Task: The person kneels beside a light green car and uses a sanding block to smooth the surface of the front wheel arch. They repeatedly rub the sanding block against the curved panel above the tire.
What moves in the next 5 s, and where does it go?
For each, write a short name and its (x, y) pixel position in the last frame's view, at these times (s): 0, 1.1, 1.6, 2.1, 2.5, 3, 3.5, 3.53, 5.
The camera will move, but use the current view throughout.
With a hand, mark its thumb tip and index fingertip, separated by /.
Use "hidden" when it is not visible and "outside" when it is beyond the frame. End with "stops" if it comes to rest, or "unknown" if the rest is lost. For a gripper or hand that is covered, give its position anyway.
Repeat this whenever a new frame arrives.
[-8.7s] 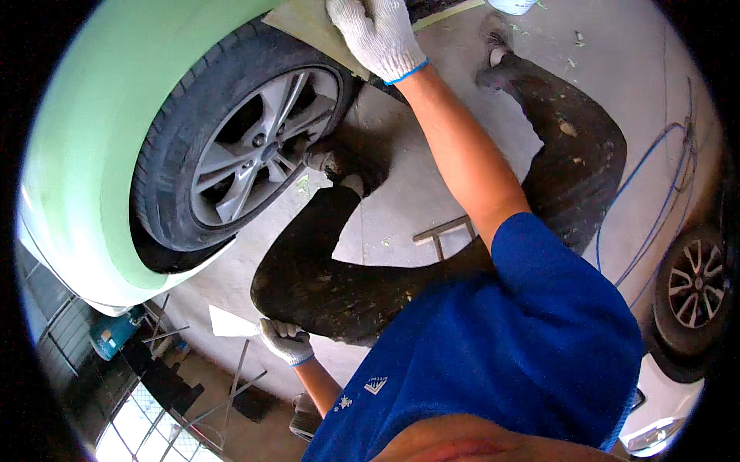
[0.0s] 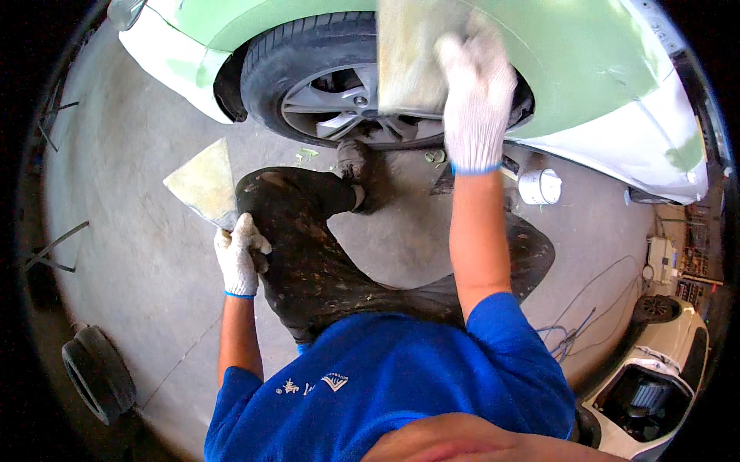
triangular putty knife with handle: (208, 188) hidden (454, 230) (456, 236) (457, 236) (460, 239) (461, 228) (460, 228) hidden
rectangular metal filler spreader: hidden (466, 25) (397, 13) (367, 11) (329, 18) (282, 41) hidden hidden (245, 65)
left hand: (246, 212)/(253, 228) (415, 207)/(413, 202) (419, 231)/(416, 227) (421, 235)/(422, 230) (423, 234)/(425, 231) (426, 235)/(427, 231) (429, 229)/(432, 224) (429, 229)/(433, 223) (440, 209)/(445, 199)

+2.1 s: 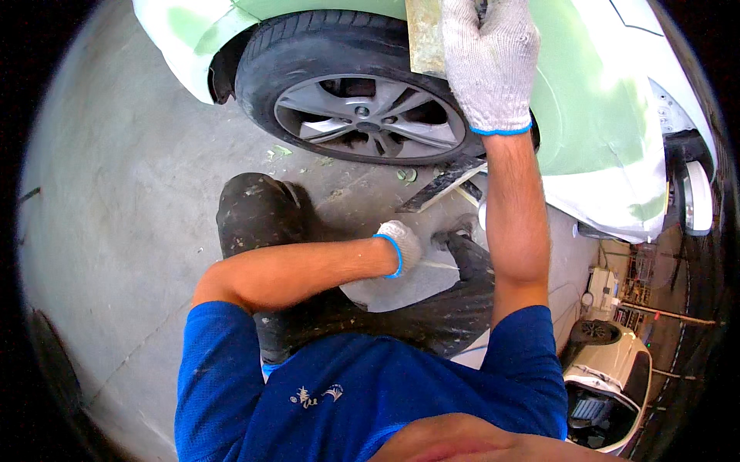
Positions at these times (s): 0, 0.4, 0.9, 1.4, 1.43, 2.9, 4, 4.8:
rectangular metal filler spreader: (432, 32) (386, 23) (317, 28) hidden hidden (266, 43) (264, 43) hidden
left hand: (401, 260)/(400, 255) (403, 259)/(402, 255) (405, 260)/(405, 256) (408, 254)/(409, 249) (408, 254)/(410, 248) (415, 233)/(420, 223) (418, 236)/(423, 224) (399, 251)/(400, 245)
right hand: (465, 17)/outside outside outside (266, 19)/outside (265, 19)/outside (266, 23)/(277, 4) (262, 25)/(269, 7) (271, 3)/outside

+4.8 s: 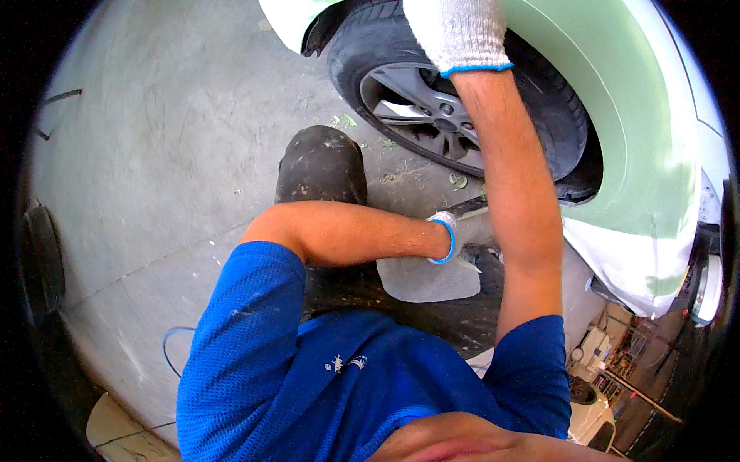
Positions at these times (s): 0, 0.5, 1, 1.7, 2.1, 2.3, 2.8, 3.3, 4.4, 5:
rectangular metal filler spreader: hidden hidden (418, 11) (411, 14) (376, 11) (405, 6) (408, 13) (416, 31) (402, 178) (253, 5)
left hand: (437, 250)/(439, 245) (425, 254)/(428, 250) (452, 247)/(461, 241) (458, 263)/(463, 251) (446, 258)/(455, 246) (435, 262)/(443, 253) (434, 258)/(438, 255) (436, 261)/(443, 257) (308, 298)/(292, 285) (250, 10)/outside
right hand: outside outside (427, 2)/outside outside (387, 34)/(395, 17) (424, 0)/outside (414, 12)/outside (421, 42)/(429, 31) (429, 173)/(433, 142) (456, 214)/(440, 205)

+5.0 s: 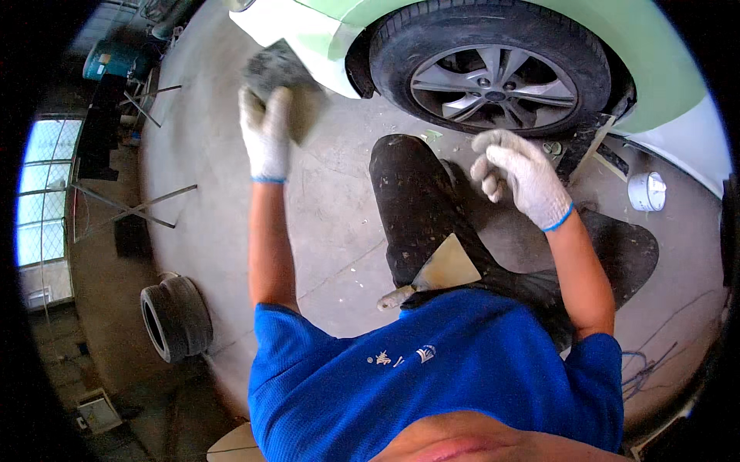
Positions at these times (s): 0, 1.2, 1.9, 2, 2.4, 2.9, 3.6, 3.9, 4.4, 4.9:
rectangular metal filler spreader: (286, 88) (250, 37) (255, 39) (257, 41) (268, 44) (277, 45) (297, 52) (311, 58) (330, 66) (349, 87)
left hand: (285, 91)/(275, 78) (252, 19)/(246, 17) (258, 22)/(254, 17) (257, 22)/(254, 18) (266, 25)/(263, 23) (273, 26)/(267, 26) (292, 36)/(282, 33) (309, 41)/(297, 39) (324, 46)/(310, 43) (347, 72)/(336, 69)
right hand: (493, 150)/(478, 150) (499, 190)/(491, 189) (497, 193)/(489, 191) (497, 193)/(489, 191) (493, 192)/(485, 191) (491, 193)/(483, 192) (491, 193)/(483, 193) (492, 194)/(484, 193) (492, 197)/(485, 195) (504, 198)/(498, 195)

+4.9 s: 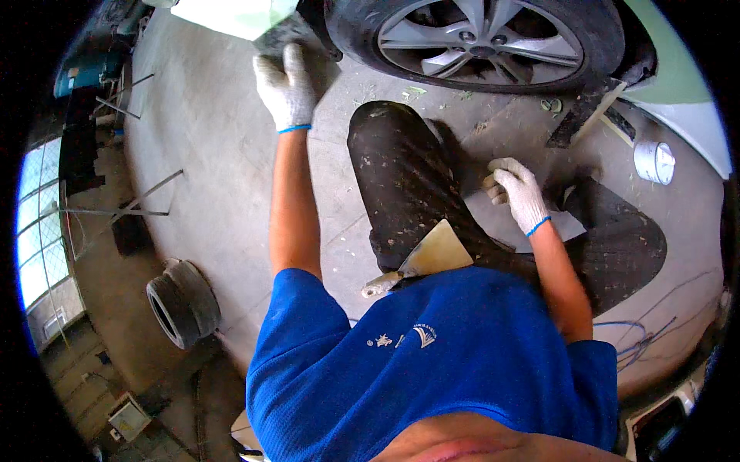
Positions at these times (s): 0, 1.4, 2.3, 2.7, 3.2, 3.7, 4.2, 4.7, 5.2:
rectangular metal filler spreader: (303, 60) (288, 40) (311, 39) (323, 40) (341, 43) (319, 33) (325, 32) (341, 30) (398, 33)
left hand: (297, 44)/(286, 41) (273, 21)/(257, 28) (293, 17)/(274, 24) (300, 15)/(282, 22) (330, 31)/(312, 31) (277, 17)/(263, 20) (274, 18)/(259, 23) (277, 9)/(247, 21) (394, 29)/(386, 29)
right hand: (496, 171)/(489, 166) (491, 176)/(484, 171) (483, 176)/(476, 171) (481, 176)/(475, 172) (488, 177)/(482, 171) (488, 181)/(483, 174) (489, 182)/(484, 176) (482, 181)/(478, 175) (511, 156)/(512, 139)

